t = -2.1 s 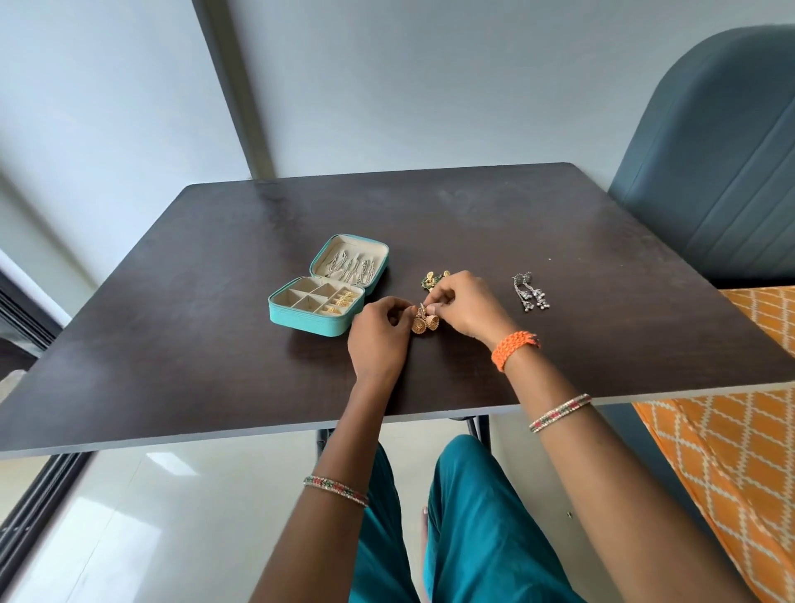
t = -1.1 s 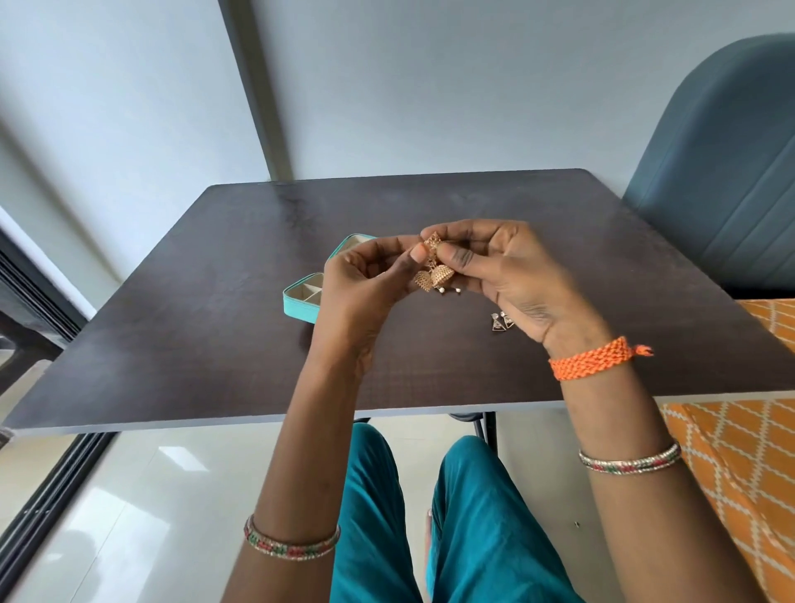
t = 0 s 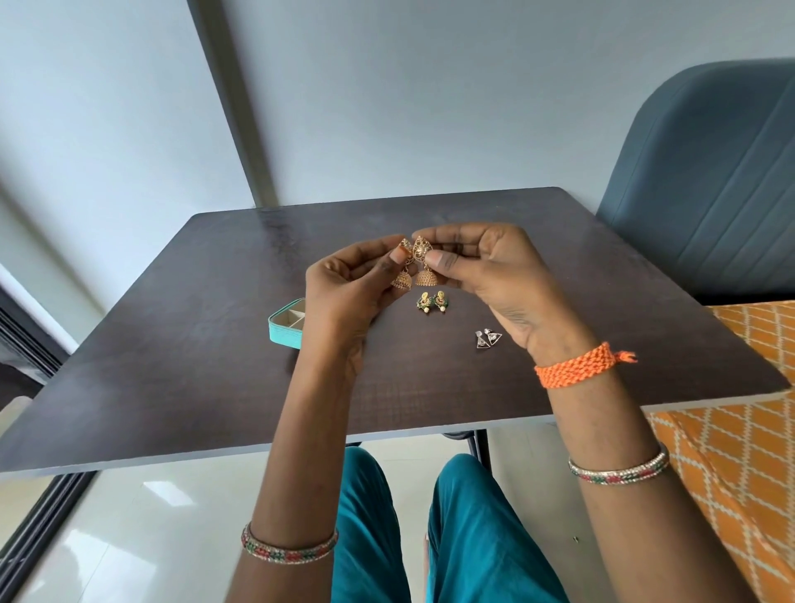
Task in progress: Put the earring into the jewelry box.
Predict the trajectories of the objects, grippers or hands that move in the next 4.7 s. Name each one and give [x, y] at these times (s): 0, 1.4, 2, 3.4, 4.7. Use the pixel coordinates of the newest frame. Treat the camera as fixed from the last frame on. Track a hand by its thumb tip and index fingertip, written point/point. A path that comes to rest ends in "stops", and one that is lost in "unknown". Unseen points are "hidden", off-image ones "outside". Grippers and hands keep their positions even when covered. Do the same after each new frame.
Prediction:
rose-gold bell earring: [402, 267] [306, 350] [304, 356] [305, 356] [303, 346]
rose-gold bell earring: [425, 265] [317, 337] [311, 355] [315, 349] [316, 344]
left hand: [402, 253]/[406, 243] [291, 341]/[305, 333] [293, 347]/[294, 344] [290, 353]/[295, 348] [294, 338]/[297, 342]
right hand: [426, 261]/[417, 241] [320, 330]/[304, 326] [308, 352]/[304, 343] [315, 335]/[301, 342] [321, 329]/[306, 341]

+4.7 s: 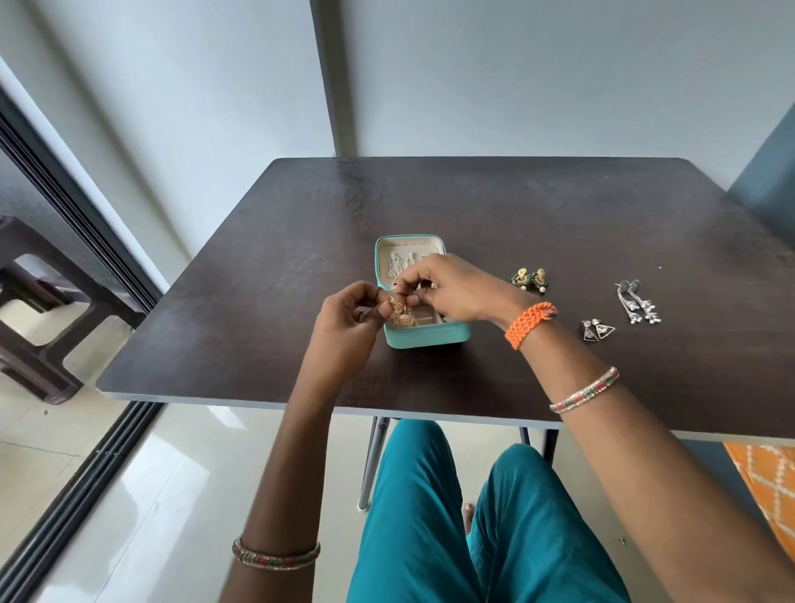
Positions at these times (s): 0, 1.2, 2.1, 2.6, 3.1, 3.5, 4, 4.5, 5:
rose-gold bell earring: [395, 312] [389, 339] [389, 339] [391, 341] [393, 343] [393, 343] [393, 343] [393, 343] hidden
rose-gold bell earring: [404, 311] [395, 334] [396, 334] [395, 334] [395, 333] [395, 333] [395, 333] [395, 333] hidden
silver triangular earring: [588, 331] [588, 331] [588, 331] [588, 331] [588, 331] [587, 332] [574, 323] [513, 316] [473, 308]
silver triangular earring: [604, 329] [604, 329] [604, 329] [604, 329] [604, 329] [600, 327] [589, 312] [526, 319] [503, 318]
left hand: [389, 302]/[392, 308] [373, 327]/[382, 329] [364, 328]/[378, 323] [383, 310]/[395, 293] [581, 315]/[577, 305] [578, 314]/[585, 317] [572, 311]/[575, 309] [509, 310]/[517, 296] [467, 309]/[471, 293]
right hand: [413, 296]/[398, 307] [400, 319]/[387, 328] [393, 329]/[386, 325] [440, 294]/[434, 296] [600, 316]/[598, 315] [608, 321]/[593, 319] [585, 308]/[576, 298] [529, 311]/[520, 299] [505, 299]/[480, 297]

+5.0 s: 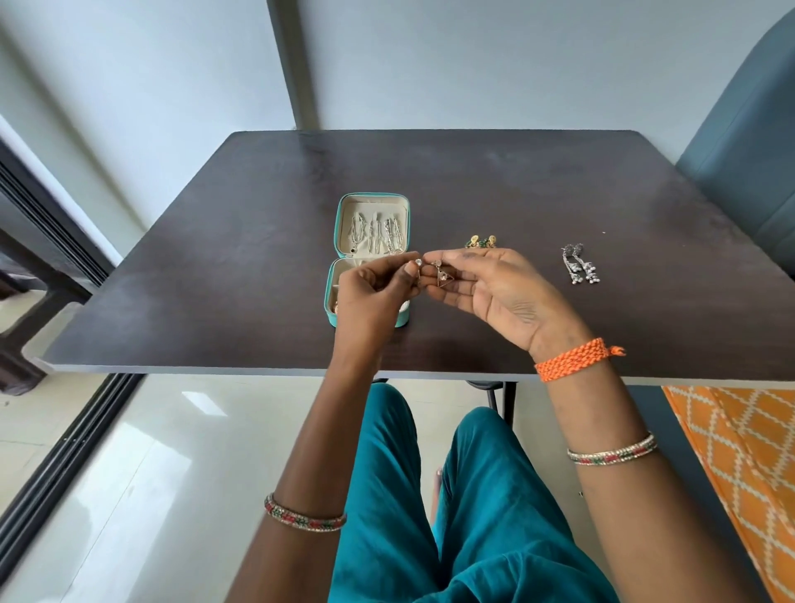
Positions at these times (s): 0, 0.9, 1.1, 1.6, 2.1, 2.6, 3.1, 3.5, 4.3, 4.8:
silver triangular earring: [417, 269] hidden hidden [366, 276] stops
silver triangular earring: [442, 275] [392, 250] [393, 254] [381, 251] [360, 261] [361, 269] [365, 269] [366, 273] stops
left hand: [411, 269]/[416, 255] [363, 258]/[368, 252] [362, 259]/[368, 258] [341, 257]/[350, 254] [338, 268]/[350, 263] [330, 273]/[350, 266] [330, 274]/[350, 266] [330, 274]/[350, 266] [479, 226]/[478, 222] [464, 243]/[459, 244]
right hand: [447, 259]/[425, 258] [396, 252]/[397, 244] [396, 255]/[397, 248] [379, 252]/[383, 243] [347, 259]/[348, 246] [355, 263]/[358, 258] [354, 255]/[362, 259] [370, 259]/[366, 259] [506, 239]/[501, 247] [487, 245]/[492, 249]

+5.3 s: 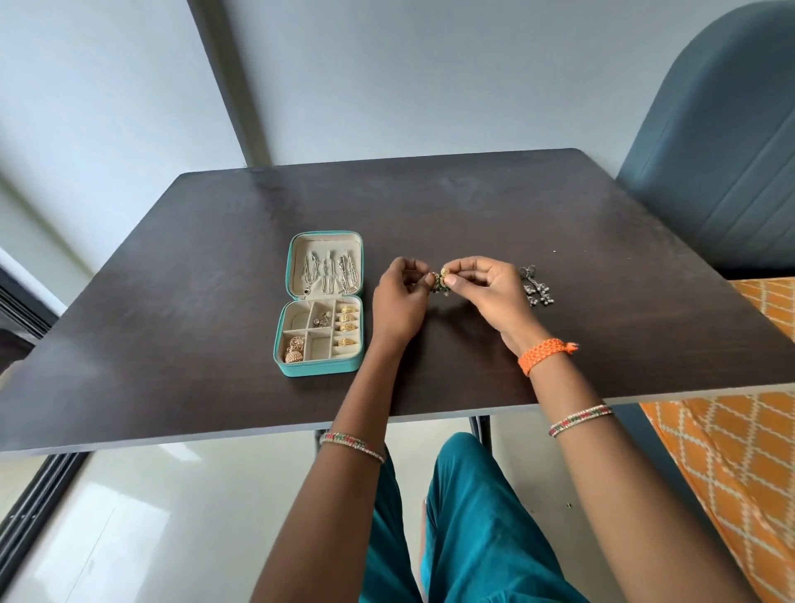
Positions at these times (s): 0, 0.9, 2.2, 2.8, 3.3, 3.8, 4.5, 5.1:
gold and green earring: [434, 282] [411, 278] [408, 291] [392, 288] [331, 297] [296, 313] [299, 321] [299, 321]
gold and green earring: [445, 281] [429, 276] [428, 286] [420, 289] [367, 304] [316, 288] [299, 308] [304, 317]
left hand: [430, 278]/[427, 271] [402, 275]/[390, 259] [399, 287]/[391, 272] [380, 279]/[367, 269] [321, 296]/[315, 290] [299, 303]/[297, 303] [264, 299]/[276, 292] [295, 306]/[292, 291]
right hand: [447, 280]/[445, 272] [428, 272]/[429, 265] [431, 275]/[409, 255] [421, 277]/[413, 261] [374, 293]/[365, 283] [325, 284]/[314, 276] [303, 298]/[305, 283] [310, 301]/[298, 299]

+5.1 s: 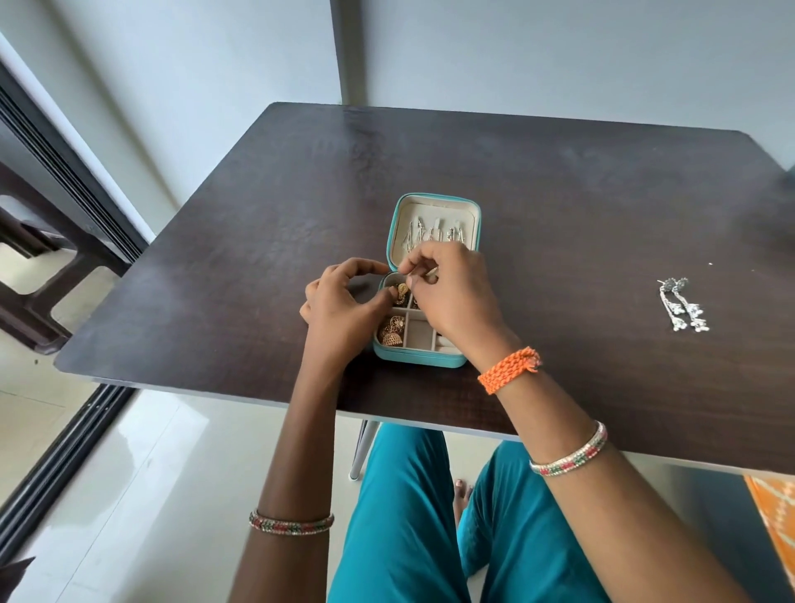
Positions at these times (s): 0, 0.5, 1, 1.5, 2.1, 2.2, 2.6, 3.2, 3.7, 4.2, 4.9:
long silver dangling earring: [672, 305] [672, 305] [672, 305] [668, 311] [674, 313] [688, 303] [738, 260] [652, 273] [635, 274] [678, 251] [435, 319]
long silver dangling earring: [692, 306] [692, 306] [692, 306] [695, 312] [697, 314] [710, 306] [761, 288] [712, 266] [682, 277] [731, 259] [442, 317]
left hand: [402, 280]/[397, 262] [370, 272]/[387, 261] [636, 271]/[646, 272] [673, 280]/[664, 285] [681, 282]/[678, 282] [693, 275]/[694, 274] [729, 233]/[737, 237] [696, 211]/[688, 204] [675, 228]/[686, 212] [728, 211]/[709, 194] [439, 297]/[438, 298]
right hand: [413, 275]/[401, 271] [418, 271]/[419, 269] [732, 309]/[717, 306] [684, 281]/[677, 275] [683, 287]/[689, 287] [703, 276]/[711, 279] [763, 223]/outside [744, 230]/[693, 192] [722, 231]/[675, 199] outside/[777, 162] [446, 301]/[447, 287]

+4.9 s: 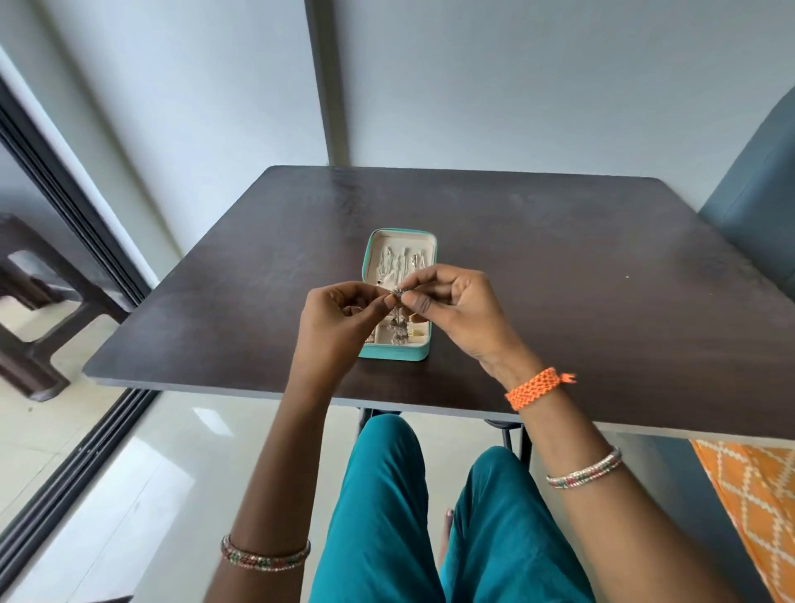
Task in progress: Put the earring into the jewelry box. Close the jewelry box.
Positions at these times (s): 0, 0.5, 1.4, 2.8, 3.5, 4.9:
turquoise jewelry box: [397, 302] [397, 302] [397, 302] [396, 303] [423, 292] [422, 314]
long silver dangling earring: [396, 317] [383, 325] [387, 335] [387, 336] [387, 336] hidden
long silver dangling earring: [402, 317] [410, 304] [393, 327] [393, 335] [393, 335] hidden
left hand: [395, 295]/[395, 296] [380, 314]/[381, 318] [386, 319]/[382, 326] [358, 267]/[365, 280] [384, 269]/[389, 258] [384, 283]/[399, 285]
right hand: [402, 301]/[401, 288] [414, 286]/[409, 278] [390, 307]/[384, 300] [434, 278]/[431, 284] [454, 263]/[457, 253] [416, 348]/[416, 280]

